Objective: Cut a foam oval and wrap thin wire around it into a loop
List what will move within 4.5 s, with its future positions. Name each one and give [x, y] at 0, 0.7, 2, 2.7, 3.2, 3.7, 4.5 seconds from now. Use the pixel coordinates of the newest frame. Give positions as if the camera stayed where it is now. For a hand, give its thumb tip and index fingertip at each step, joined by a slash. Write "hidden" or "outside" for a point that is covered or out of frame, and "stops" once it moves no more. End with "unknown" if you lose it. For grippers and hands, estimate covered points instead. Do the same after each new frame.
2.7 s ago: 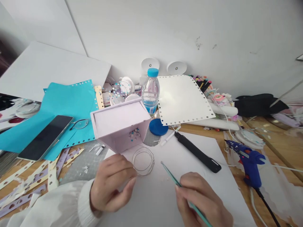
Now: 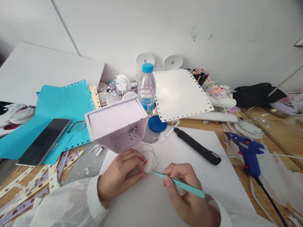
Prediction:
teal tweezers: [178, 184] [179, 197] [182, 200] [182, 198] [181, 195] [181, 194] [197, 191]
right hand: [168, 178]/[171, 179] [168, 187]/[167, 192] [173, 199]/[166, 197] [173, 196]/[165, 192] [171, 194]/[164, 189] [172, 195]/[167, 191] [185, 188]/[183, 188]

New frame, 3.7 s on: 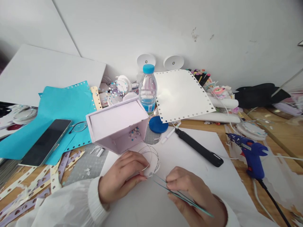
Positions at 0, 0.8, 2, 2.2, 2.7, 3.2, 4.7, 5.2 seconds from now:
teal tweezers: [182, 197] [199, 194] [204, 218] [206, 221] [200, 223] [195, 207] [190, 201] [189, 199]
coil of thin silver wire: [149, 161] [148, 161] [146, 169] stops
left hand: [146, 179]/[145, 178] [145, 178]/[146, 177] [157, 197]/[159, 200] [158, 200]/[159, 202] [157, 196]/[157, 202] [155, 193]/[157, 196] [153, 191]/[154, 193] [154, 191]/[155, 190]
right hand: [174, 197]/[168, 194] [186, 191]/[185, 191] [194, 216]/[193, 219] [194, 215]/[191, 220] [190, 219]/[187, 226] [187, 203]/[188, 209] [182, 200]/[182, 204] [181, 197]/[181, 201]

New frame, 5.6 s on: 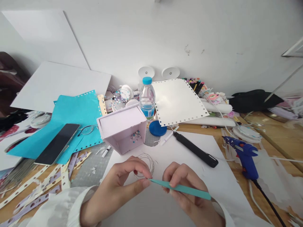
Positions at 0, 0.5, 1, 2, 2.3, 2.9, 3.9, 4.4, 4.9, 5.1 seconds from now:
teal tweezers: [180, 189] [179, 193] [186, 193] [181, 204] [179, 206] [153, 148] [147, 148] [148, 148] stops
coil of thin silver wire: [144, 165] [144, 165] [144, 165] [144, 165] [144, 165] [144, 165] [144, 165] [141, 174] [143, 177] [143, 177]
left hand: [151, 180]/[151, 182] [149, 181]/[148, 185] [127, 177]/[141, 179] unknown
right hand: [174, 188]/[173, 189] [174, 191]/[173, 193] [182, 194]/[180, 193] [167, 216]/outside [176, 207]/[171, 208] [149, 147]/[151, 150] [143, 147]/[145, 150] [144, 148]/[146, 149] [146, 150]/[147, 152] [146, 152]/[145, 154]

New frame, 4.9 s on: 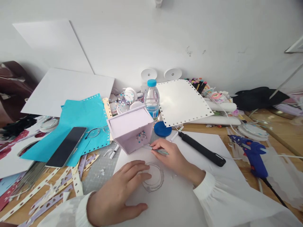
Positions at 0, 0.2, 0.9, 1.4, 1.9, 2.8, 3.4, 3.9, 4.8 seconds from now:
teal tweezers: [157, 151] [155, 151] [182, 152] [180, 172] [177, 175] [179, 175] [181, 175] [180, 178] [157, 206]
coil of thin silver wire: [152, 177] [152, 177] [154, 168] [156, 160] stops
tiny white flower bead: hidden hidden [160, 144] [157, 172] [154, 175] [154, 175] [154, 175] [154, 173] [145, 182]
left hand: [143, 203]/[153, 179] [141, 202]/[152, 178] [152, 185]/[161, 186] [147, 174]/[153, 172] [150, 175]/[155, 174] [151, 173]/[154, 175] [151, 172]/[155, 174] [152, 171]/[154, 174] [160, 197]/outside
right hand: [153, 151]/[154, 153] [153, 152]/[152, 155] [176, 150]/[179, 154] [177, 169]/[185, 172] [172, 173]/[181, 177] [174, 171]/[183, 177] [177, 170]/[188, 176] [176, 173]/[188, 180] [162, 222]/[156, 219]

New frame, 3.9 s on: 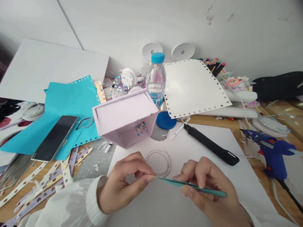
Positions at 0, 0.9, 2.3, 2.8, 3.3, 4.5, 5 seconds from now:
teal tweezers: [191, 186] [161, 226] [139, 218] [153, 221] [145, 223] [151, 219] [148, 213]
blue hot glue gun: [273, 149] [273, 149] [273, 149] [262, 145] [252, 167] hidden [226, 166]
tiny white flower bead: [156, 178] [145, 191] [145, 172] [161, 178] [164, 186] [170, 190] [161, 183]
left hand: [153, 175]/[156, 177] [166, 217]/outside [151, 194]/[157, 217] [166, 203]/outside [164, 210]/outside [170, 212]/[144, 225] [161, 200]/outside
right hand: [186, 181]/[200, 189] outside unknown

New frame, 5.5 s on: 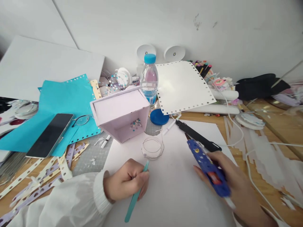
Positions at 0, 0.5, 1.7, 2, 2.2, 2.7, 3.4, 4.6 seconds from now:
blue hot glue gun: [208, 167] [194, 161] stops
tiny white flower bead: [148, 161] [148, 160] [149, 161] [149, 162] [149, 163] [155, 172] stops
left hand: [149, 172]/[135, 199] [149, 172]/[138, 198] [150, 173]/[137, 197] [150, 174]/[138, 199] [149, 175]/[137, 200] [153, 189]/[134, 192] [153, 187]/[133, 191] [150, 189]/[134, 192]
right hand: [199, 168]/[201, 163] [179, 221]/[172, 187] unknown

